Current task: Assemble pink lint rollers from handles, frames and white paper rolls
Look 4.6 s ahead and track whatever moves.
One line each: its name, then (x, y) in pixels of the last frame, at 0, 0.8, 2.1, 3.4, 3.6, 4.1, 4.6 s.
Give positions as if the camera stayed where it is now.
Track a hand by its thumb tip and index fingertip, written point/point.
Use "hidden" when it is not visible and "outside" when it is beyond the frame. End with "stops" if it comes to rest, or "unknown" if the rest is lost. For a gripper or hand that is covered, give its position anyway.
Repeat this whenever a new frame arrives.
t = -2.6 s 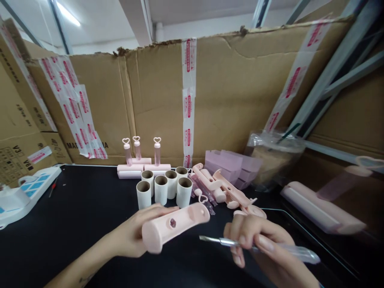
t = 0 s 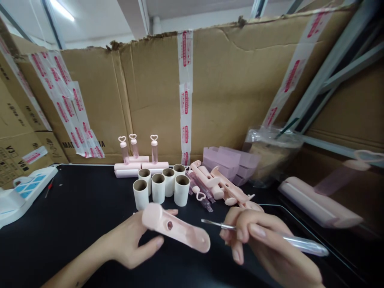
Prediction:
pink roller frame with heart-topped handle: (173, 226) (172, 244) (170, 243) (168, 248) (165, 241) (171, 242) (171, 234)
clear-handled screwdriver: (264, 235) (231, 259) (222, 254) (222, 254) (216, 252) (191, 234) (189, 232)
left hand: (160, 242)/(172, 218) (170, 258)/(177, 239) (168, 254)/(175, 243) (171, 262)/(167, 253) (164, 247)/(163, 246) (169, 252)/(167, 240) (172, 243)/(174, 231)
right hand: (252, 224)/(245, 244) (211, 252)/(205, 272) (207, 254)/(197, 270) (220, 275)/(210, 259) (216, 242)/(200, 250) (193, 234)/(190, 238) (192, 235)/(187, 236)

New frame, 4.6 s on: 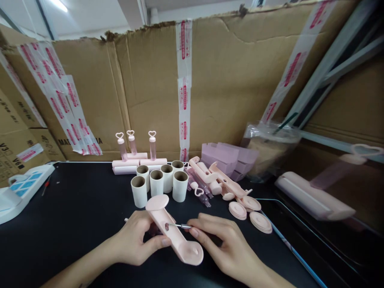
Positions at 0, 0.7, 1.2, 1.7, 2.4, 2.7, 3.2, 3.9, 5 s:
pink roller frame with heart-topped handle: (170, 230) (167, 244) (166, 246) (166, 250) (168, 245) (168, 245) (167, 249) (166, 247) (171, 246)
clear-handled screwdriver: (187, 227) (185, 240) (182, 244) (180, 251) (187, 240) (187, 238) (185, 245) (183, 243) (188, 243)
left hand: (170, 238)/(173, 227) (169, 265)/(168, 245) (169, 271)/(167, 249) (171, 278)/(169, 253) (174, 270)/(162, 250) (176, 268)/(166, 247) (171, 286)/(164, 258) (172, 277)/(165, 251) (174, 261)/(169, 257)
right hand: (191, 230)/(185, 231) (191, 240)/(183, 240) (188, 241)/(184, 249) (185, 245)/(185, 259) (196, 236)/(189, 234) (197, 236)/(188, 233) (192, 239)/(185, 239) (190, 239)/(184, 242) (197, 238)/(189, 239)

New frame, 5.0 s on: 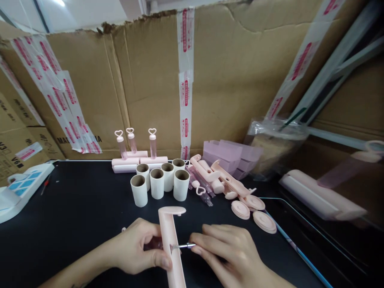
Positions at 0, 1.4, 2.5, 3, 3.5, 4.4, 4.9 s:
pink roller frame with heart-topped handle: (172, 249) (169, 240) (173, 256) (168, 227) (171, 239) (170, 250) (168, 249)
clear-handled screwdriver: (190, 246) (184, 237) (200, 253) (209, 241) (192, 233) (188, 246) (183, 246)
left hand: (174, 265)/(169, 259) (174, 267)/(173, 240) (150, 274)/(175, 240) (154, 228)/(157, 206) (170, 252)/(168, 239) (173, 272)/(167, 257) (172, 275)/(176, 247)
right hand: (199, 241)/(191, 241) (187, 238)/(188, 245) (219, 243)/(217, 238) (212, 236)/(207, 235) (198, 232)/(195, 228) (196, 242)/(189, 239) (188, 243)/(186, 248)

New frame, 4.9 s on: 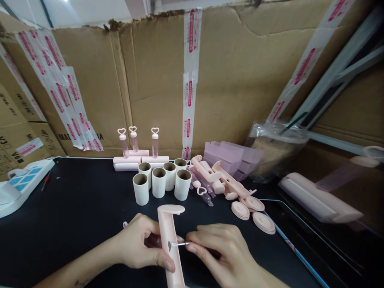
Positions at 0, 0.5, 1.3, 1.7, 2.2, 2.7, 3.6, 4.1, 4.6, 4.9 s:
pink roller frame with heart-topped handle: (170, 246) (171, 244) (172, 240) (174, 235) (185, 235) (184, 227) (178, 243) (171, 237) (177, 239) (175, 237)
clear-handled screwdriver: (185, 244) (185, 235) (187, 239) (192, 230) (203, 229) hidden hidden (198, 232) (194, 231) (194, 231)
right hand: (191, 241)/(188, 246) (191, 233)/(188, 238) (195, 237)/(191, 236) (200, 227)/(199, 224) (183, 255)/(190, 225) (186, 240)/(185, 225) (190, 268)/(186, 243) (209, 232)/(199, 230) stops

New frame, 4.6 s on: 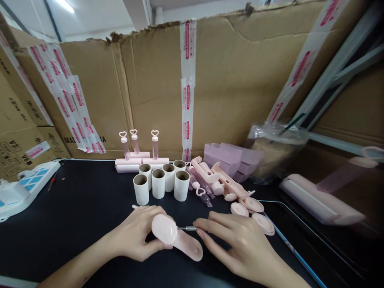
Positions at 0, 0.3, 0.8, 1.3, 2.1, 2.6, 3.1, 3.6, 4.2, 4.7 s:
pink roller frame with heart-topped handle: (174, 237) (172, 234) (171, 235) (169, 241) (165, 244) (169, 239) (172, 244) (167, 247) (169, 238) (148, 249)
clear-handled screwdriver: (191, 229) (191, 230) (189, 230) (187, 239) (182, 242) (186, 234) (190, 239) (187, 246) (190, 231) (259, 217)
left hand: (170, 244)/(171, 227) (165, 243)/(169, 231) (168, 245)/(167, 232) (171, 257)/(161, 245) (169, 268)/(161, 250) (167, 251)/(169, 243) (170, 256)/(169, 247) (171, 262)/(167, 250) (169, 247)/(167, 236) (153, 252)/(157, 238)
right hand: (204, 229)/(195, 227) (202, 230)/(194, 227) (200, 230)/(192, 228) (196, 235)/(187, 235) (189, 238)/(186, 249) (192, 233)/(188, 238) (196, 236)/(189, 237) (191, 244)/(190, 251) (198, 231)/(193, 232) (249, 219)/(245, 222)

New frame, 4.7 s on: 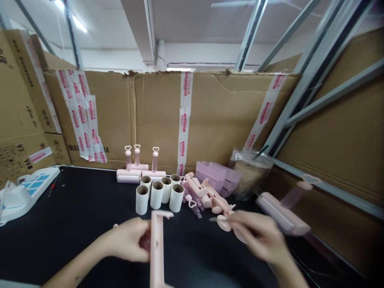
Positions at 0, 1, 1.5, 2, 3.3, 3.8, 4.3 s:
pink roller frame with heart-topped handle: (157, 244) (92, 177) (95, 175) (91, 176) stops
clear-handled screwdriver: (234, 223) hidden hidden (217, 237) (228, 240) stops
assembled pink lint roller: (128, 175) (128, 175) (128, 175) (128, 175) (138, 205) (167, 239) (167, 237)
left hand: (154, 255)/(158, 242) (93, 180)/(89, 179) (94, 175)/(94, 173) (110, 172)/(108, 164) (130, 212)/(129, 190) (162, 251)/(163, 226) (138, 205)/(129, 191)

